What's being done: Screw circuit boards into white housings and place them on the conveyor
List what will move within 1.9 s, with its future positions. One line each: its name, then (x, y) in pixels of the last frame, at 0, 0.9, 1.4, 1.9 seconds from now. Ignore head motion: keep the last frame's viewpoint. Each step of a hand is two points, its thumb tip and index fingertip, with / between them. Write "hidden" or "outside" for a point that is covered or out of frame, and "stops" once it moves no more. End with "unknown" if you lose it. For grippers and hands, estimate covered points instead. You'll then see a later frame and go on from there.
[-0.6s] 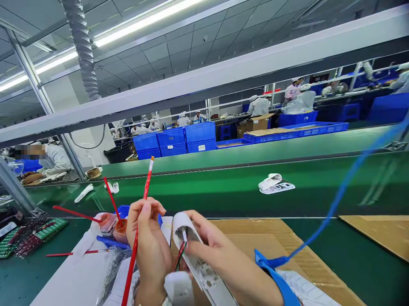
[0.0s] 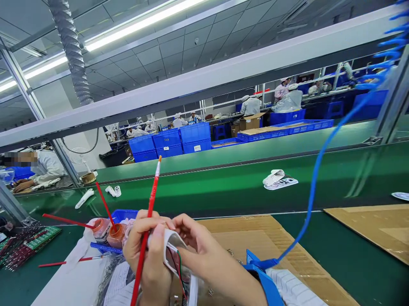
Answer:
red-handled brush: (146, 231) (143, 222) (116, 246) (114, 245)
white housing with circuit board: (182, 270) (194, 248) (201, 241) (201, 243)
left hand: (156, 220)/(160, 226) (128, 242)/(148, 227) (117, 244)/(125, 235) (131, 238)/(139, 239)
right hand: (168, 246)/(172, 236) (182, 221)/(181, 231) (187, 228)/(184, 226) (187, 228)/(189, 230)

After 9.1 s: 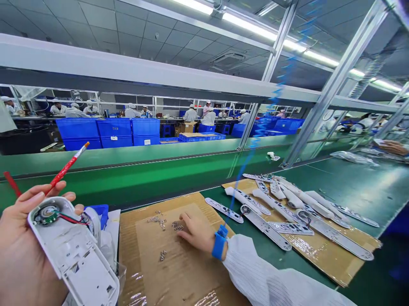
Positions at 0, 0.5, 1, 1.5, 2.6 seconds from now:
red-handled brush: hidden (26, 197) (26, 196) (19, 205) (33, 197)
right hand: (180, 233)/(180, 225) (164, 223)/(161, 221) (173, 210)/(175, 209) (156, 216)/(157, 212) (175, 219)/(175, 224)

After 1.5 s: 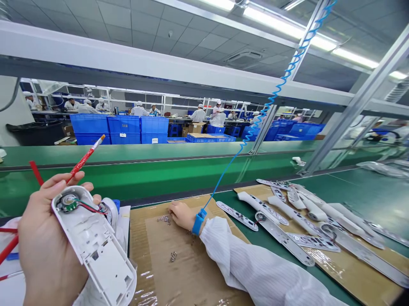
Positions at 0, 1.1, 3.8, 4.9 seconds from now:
red-handled brush: (54, 196) (65, 188) (45, 224) (19, 235)
white housing with circuit board: (95, 245) (100, 243) (114, 230) (95, 243)
left hand: (73, 184)/(70, 175) (75, 181)/(73, 176) (85, 174)/(84, 174) (67, 184)/(60, 177)
right hand: (168, 215)/(168, 212) (188, 220)/(188, 225) (190, 223)/(191, 223) (170, 206)/(170, 207)

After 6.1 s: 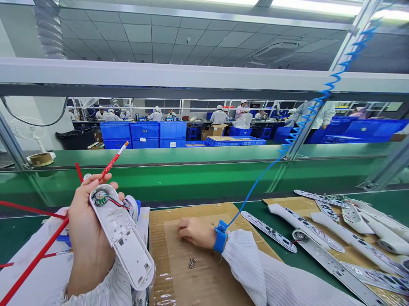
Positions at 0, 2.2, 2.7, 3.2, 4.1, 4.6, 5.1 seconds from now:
red-handled brush: (69, 219) hidden hidden (32, 201) (143, 222) (186, 213) (234, 217)
white housing with circuit board: (121, 235) (192, 170) (207, 169) stops
white housing with circuit board: (131, 178) (131, 178) (131, 178) (138, 172) hidden (276, 243) (274, 207)
right hand: (184, 236)/(182, 245) (190, 180)/(187, 182) (155, 177)/(156, 179) (147, 172)/(146, 175) unknown

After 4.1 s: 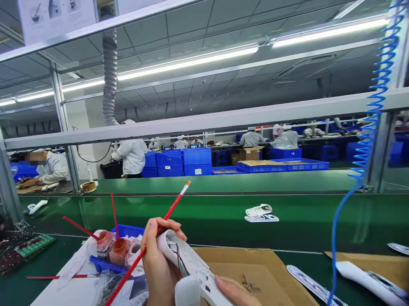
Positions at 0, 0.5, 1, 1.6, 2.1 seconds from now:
red-handled brush: (148, 245) (186, 244) (226, 253) (181, 246) (178, 245)
white housing with circuit board: (190, 272) (228, 264) (230, 235) (257, 244) (254, 247)
left hand: (153, 217)/(166, 223) (185, 239)/(197, 244) (220, 275)/(234, 256) (179, 245)/(181, 242) (180, 243)/(185, 243)

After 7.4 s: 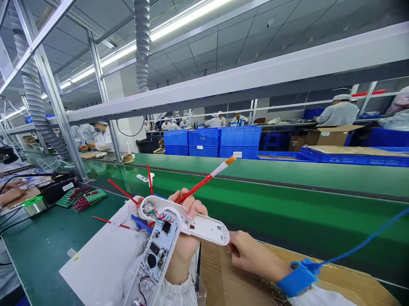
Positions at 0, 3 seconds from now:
red-handled brush: (179, 201) (135, 224)
white housing with circuit board: (167, 238) (203, 233)
left hand: (181, 193)/(181, 195) (151, 197)/(156, 192)
right hand: (240, 250)/(233, 254) (251, 229)/(259, 236)

